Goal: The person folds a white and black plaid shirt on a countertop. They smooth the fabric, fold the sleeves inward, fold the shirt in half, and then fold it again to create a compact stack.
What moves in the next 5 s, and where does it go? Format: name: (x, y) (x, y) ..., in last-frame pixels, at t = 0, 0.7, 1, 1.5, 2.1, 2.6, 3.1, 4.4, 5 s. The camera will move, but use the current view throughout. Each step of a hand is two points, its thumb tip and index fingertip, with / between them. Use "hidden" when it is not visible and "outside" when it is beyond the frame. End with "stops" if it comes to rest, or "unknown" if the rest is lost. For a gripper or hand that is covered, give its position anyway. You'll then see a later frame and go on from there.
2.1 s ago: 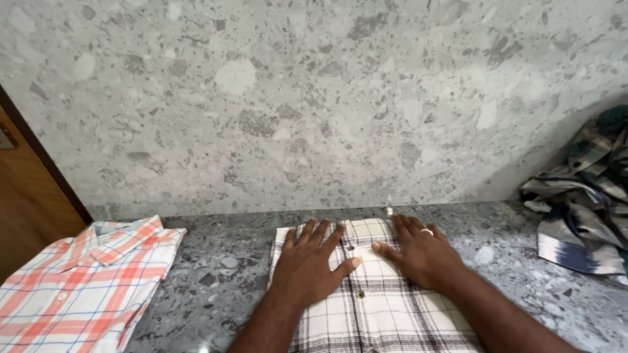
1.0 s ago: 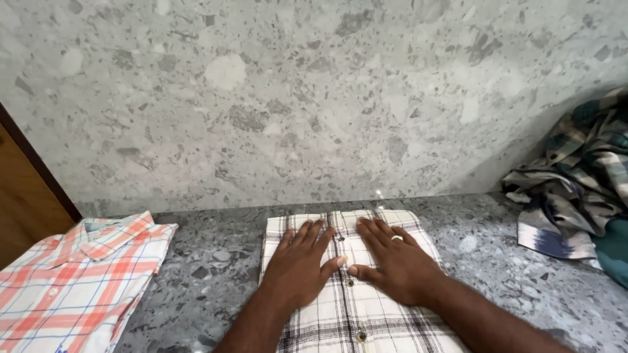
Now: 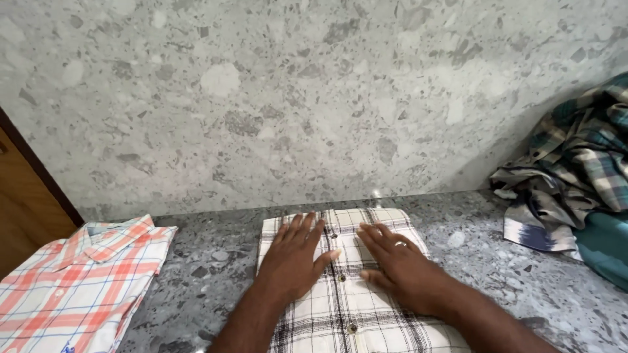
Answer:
left hand: (337, 249)/(319, 219) (338, 254)/(320, 225) (335, 251)/(314, 221) (334, 252)/(311, 223) (333, 252)/(311, 223) (331, 248)/(309, 220) (329, 275)/(321, 246) (258, 285)/(279, 239) (254, 290)/(265, 238)
right hand: (365, 269)/(366, 228) (369, 256)/(379, 222) (379, 237)/(395, 206) (358, 262)/(361, 221) (346, 288)/(346, 237) (358, 257)/(362, 218) (342, 293)/(347, 251) (428, 252)/(408, 218) (414, 263)/(388, 233)

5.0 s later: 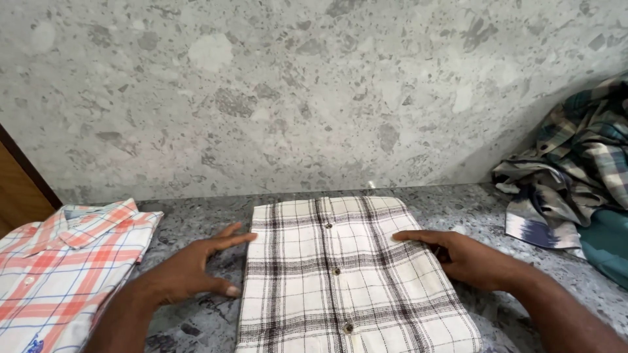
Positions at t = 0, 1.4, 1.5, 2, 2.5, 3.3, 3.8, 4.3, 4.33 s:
white and black plaid shirt: (345, 276) (344, 261) (343, 269) (341, 269) (325, 266) (352, 280) (328, 286) (339, 293) (339, 293)
left hand: (241, 290)/(256, 232) (274, 259)/(274, 262) (273, 255)/(271, 267) (270, 283)/(259, 245) (231, 245)/(202, 268) (270, 312)/(260, 233) (239, 246)/(210, 230) (242, 255)/(234, 229) (243, 249)/(234, 227)
right hand: (416, 266)/(389, 232) (411, 225)/(404, 225) (401, 234)/(403, 229) (401, 251)/(390, 239) (380, 251)/(374, 219) (379, 254)/(369, 226) (387, 238)/(400, 228) (401, 269)/(415, 258) (403, 273)/(421, 268)

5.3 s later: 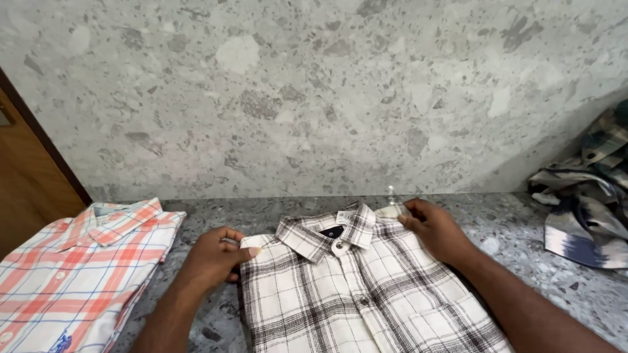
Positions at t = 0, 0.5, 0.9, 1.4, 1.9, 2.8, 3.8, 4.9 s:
white and black plaid shirt: (364, 295) (366, 288) (370, 288) (371, 281) stops
left hand: (255, 250)/(243, 244) (267, 238)/(257, 218) (275, 230)/(265, 215) (330, 260)/(324, 247) (374, 302)/(357, 256) (360, 307)/(335, 259) outside/(335, 260) (327, 257)/(293, 219)
right hand: (401, 216)/(402, 214) (414, 216)/(421, 213) (417, 217)/(428, 212) (403, 241)/(407, 241) (374, 277)/(368, 236) (396, 280)/(396, 239) (385, 346)/(381, 258) (384, 267)/(401, 228)

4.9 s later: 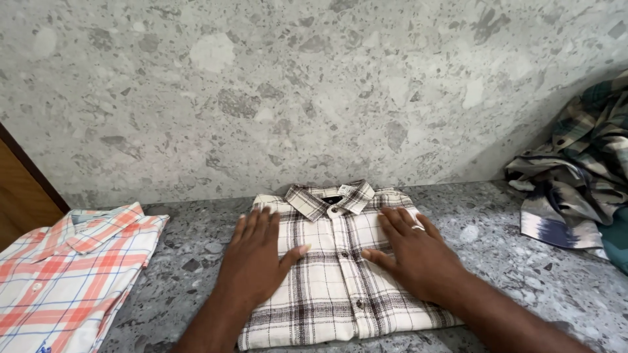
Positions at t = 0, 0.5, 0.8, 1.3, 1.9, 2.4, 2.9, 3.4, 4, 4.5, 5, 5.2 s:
left hand: (309, 248)/(274, 213) (302, 238)/(264, 209) (293, 242)/(259, 208) (349, 285)/(321, 245) (296, 251)/(256, 220) (350, 287)/(335, 241) (330, 270)/(298, 230) (338, 266)/(317, 225) (311, 264)/(286, 231) (331, 275)/(323, 233) (338, 292)/(337, 264) (337, 292)/(335, 263)
right hand: (366, 255)/(382, 216) (371, 242)/(382, 205) (378, 244)/(397, 198) (353, 277)/(360, 231) (393, 244)/(415, 202) (346, 292)/(353, 244) (371, 260)/(380, 219) (351, 270)/(359, 223) (372, 267)/(383, 225) (355, 296)/(346, 246) (367, 278)/(369, 238) (363, 281)/(360, 244)

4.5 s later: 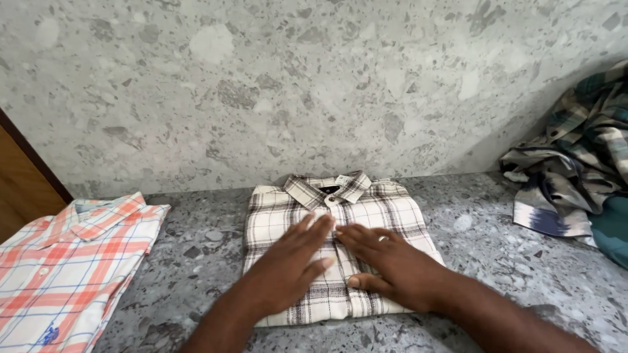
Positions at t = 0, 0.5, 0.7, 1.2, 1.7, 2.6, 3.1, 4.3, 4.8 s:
left hand: (328, 255)/(320, 217) (334, 271)/(334, 246) (334, 270)/(333, 245) (334, 273)/(331, 243) (342, 282)/(331, 236) (350, 305)/(336, 239) (350, 288)/(317, 229) (269, 236)/(245, 210) (333, 257)/(311, 221)
right hand: (351, 274)/(343, 229) (363, 258)/(365, 222) (359, 262)/(356, 228) (350, 266)/(344, 237) (353, 268)/(346, 232) (357, 296)/(358, 285) (358, 263)/(352, 243) (384, 229)/(404, 193) (344, 260)/(354, 218)

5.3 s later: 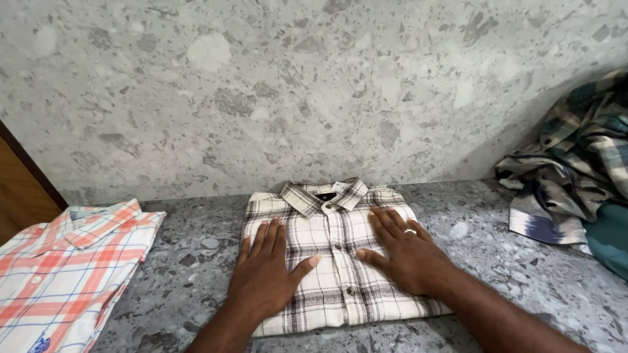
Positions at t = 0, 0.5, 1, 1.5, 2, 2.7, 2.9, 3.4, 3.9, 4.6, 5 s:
left hand: (316, 258)/(277, 223) (317, 244)/(287, 205) (344, 278)/(316, 235) (305, 253)/(264, 219) (302, 254)/(265, 212) (348, 289)/(312, 232) (335, 281)/(296, 226) (298, 257)/(254, 215) (335, 273)/(310, 225) (296, 246)/(249, 213) (314, 243)/(283, 205)
right hand: (358, 251)/(373, 213) (369, 242)/(389, 204) (351, 268)/(358, 227) (366, 252)/(378, 214) (386, 238)/(409, 204) (354, 270)/(357, 227) (364, 258)/(370, 219) (385, 243)/(400, 206) (349, 278)/(356, 224) (366, 244)/(379, 207) (370, 234)/(390, 194)

